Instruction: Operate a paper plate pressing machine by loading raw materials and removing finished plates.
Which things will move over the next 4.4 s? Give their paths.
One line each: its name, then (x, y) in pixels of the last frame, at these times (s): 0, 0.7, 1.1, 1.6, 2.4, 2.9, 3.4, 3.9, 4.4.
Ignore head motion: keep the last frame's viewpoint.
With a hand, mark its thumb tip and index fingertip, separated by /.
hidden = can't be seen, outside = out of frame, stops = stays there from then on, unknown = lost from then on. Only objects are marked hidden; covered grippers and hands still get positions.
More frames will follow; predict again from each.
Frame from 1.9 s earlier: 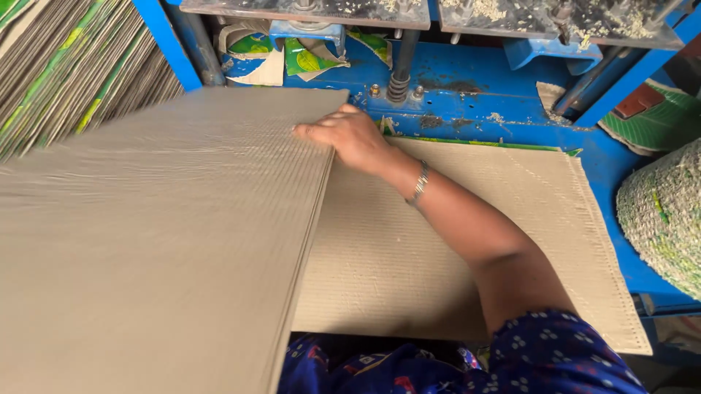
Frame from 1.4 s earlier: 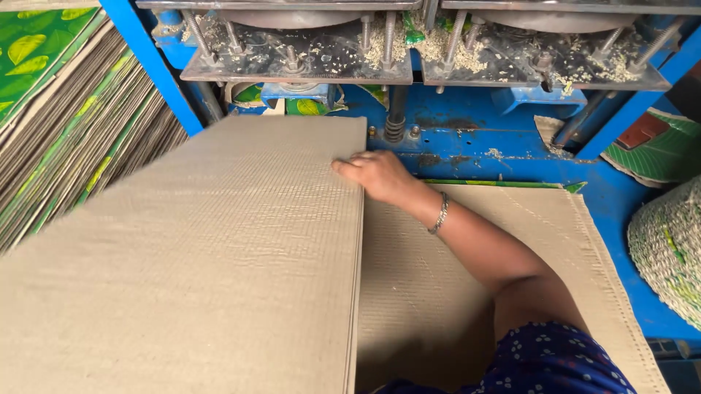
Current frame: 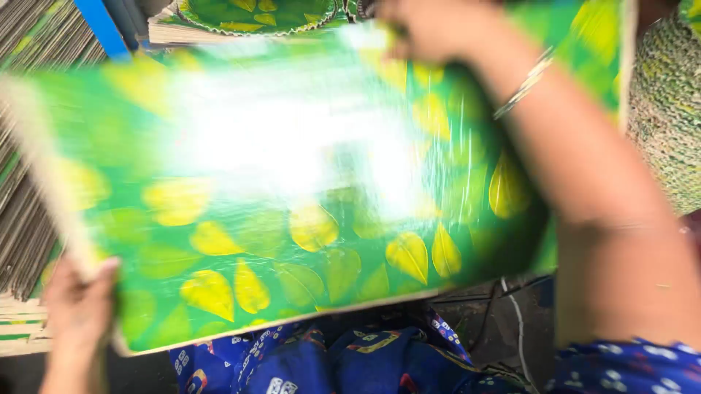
leaf-print cardboard sheet bundle: (318, 175) (386, 146) stops
green leaf-print paper plate: (254, 13) (254, 13) outside outside (329, 86) (587, 41) outside outside outside
green leaf-print paper plate: hidden outside outside outside (358, 43) (626, 23) outside outside outside
green cardboard offcut: hidden (244, 9) (244, 9) (244, 9) (244, 9) (294, 28) (299, 53) (230, 80) (143, 115)
green cardboard offcut: hidden (418, 15) (418, 15) (418, 15) (418, 15) (418, 15) (418, 15) (399, 35) (401, 35)
left hand: (107, 264)/(96, 257) (242, 67)/(226, 43) (318, 9)/outside outside (241, 68)/(239, 58) (302, 59)/(292, 16) (241, 94)/(241, 75) (238, 117)/(222, 106) (380, 66)/(405, 41)
right hand: (386, 64)/(381, 33) (437, 58)/(443, 55) (437, 40)/(432, 28) (453, 14)/outside (434, 107)/(447, 73) unknown

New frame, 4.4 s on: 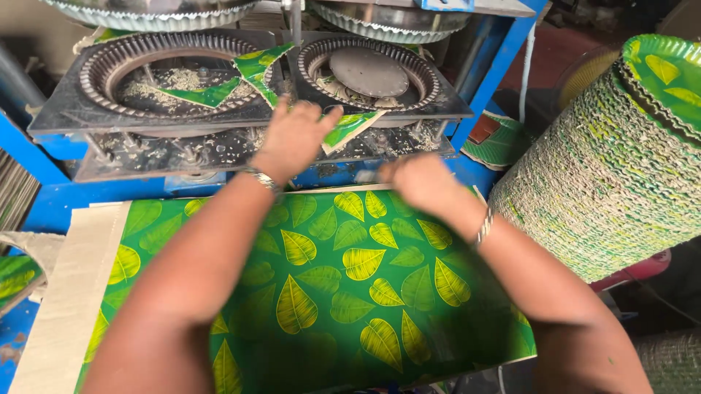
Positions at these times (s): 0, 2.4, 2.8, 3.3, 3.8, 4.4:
leaf-print cardboard sheet bundle: (312, 290) (265, 122) (227, 53) (270, 60) (261, 15) (253, 63)
right hand: (396, 179)/(397, 178) (598, 106)/(576, 104) (462, 46)/(453, 44) (532, 42)/(526, 42) (499, 24)/(498, 26) (486, 88)/(480, 86)

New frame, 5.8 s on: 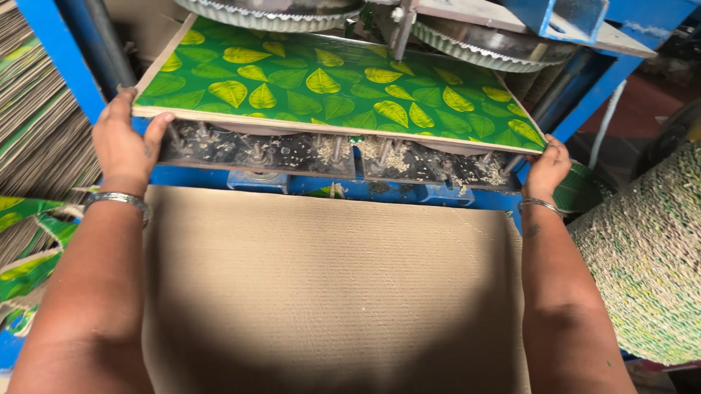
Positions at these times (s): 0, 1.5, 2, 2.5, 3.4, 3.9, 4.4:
leaf-print cardboard sheet bundle: (340, 88) (342, 82) (374, 70) hidden hidden hidden hidden
leaf-print cardboard sheet bundle: (334, 295) (334, 295) (334, 295) (334, 295) (334, 295) (334, 295) (311, 302)
green cardboard offcut: (33, 252) hidden hidden hidden (107, 176) (212, 156) (215, 144)
right hand: (556, 141)/(546, 134) (578, 113)/(562, 107) (585, 95)/(569, 91) (459, 196)/(478, 167) (353, 279)/(346, 244) (345, 291)/(338, 254) (331, 306)/(319, 263)

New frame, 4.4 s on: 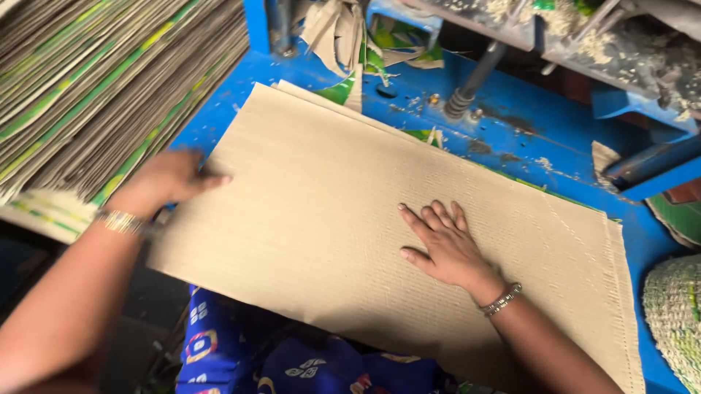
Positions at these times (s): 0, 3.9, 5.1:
leaf-print cardboard sheet bundle: (383, 241) (216, 179) (266, 147)
right hand: (403, 251)/(404, 206) (369, 219)/(373, 176) (412, 111)/(392, 100)

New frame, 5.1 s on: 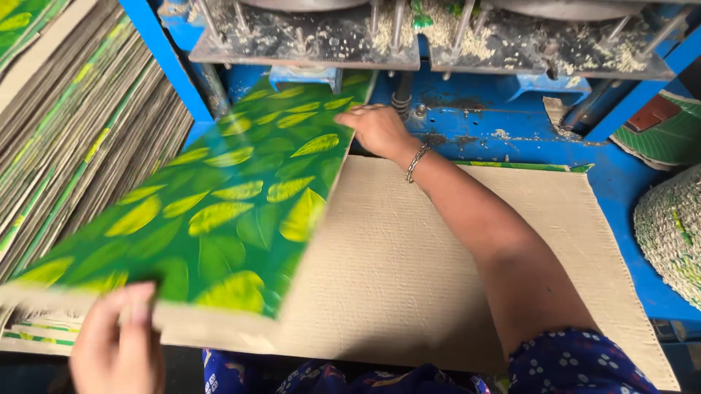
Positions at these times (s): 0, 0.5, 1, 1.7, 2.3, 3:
leaf-print cardboard sheet bundle: (225, 202) (161, 250) (276, 321) (407, 247) stops
green leaf-print paper plate: hidden hidden (308, 54) outside outside (266, 23)
green leaf-print paper plate: hidden hidden hidden outside outside (575, 74)
right hand: (357, 124)/(336, 120) (328, 223)/(298, 213) (499, 393)/(448, 355) (536, 223)/(536, 193) outside/(626, 3) (675, 141)/(664, 132)

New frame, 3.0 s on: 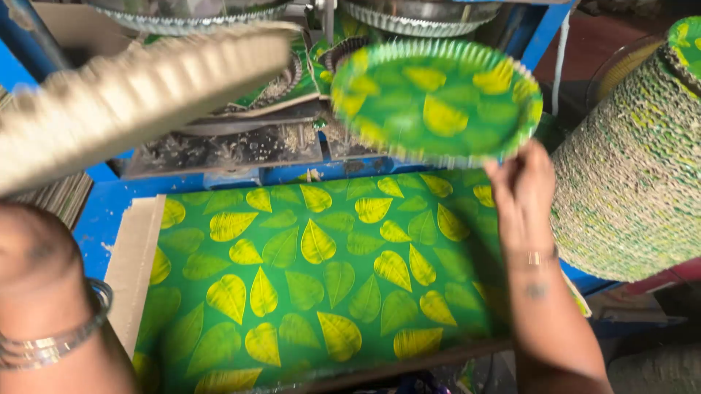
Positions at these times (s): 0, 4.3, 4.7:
leaf-print cardboard sheet bundle: (323, 279) (303, 283) (276, 156)
left hand: (146, 167)/(139, 176) outside outside

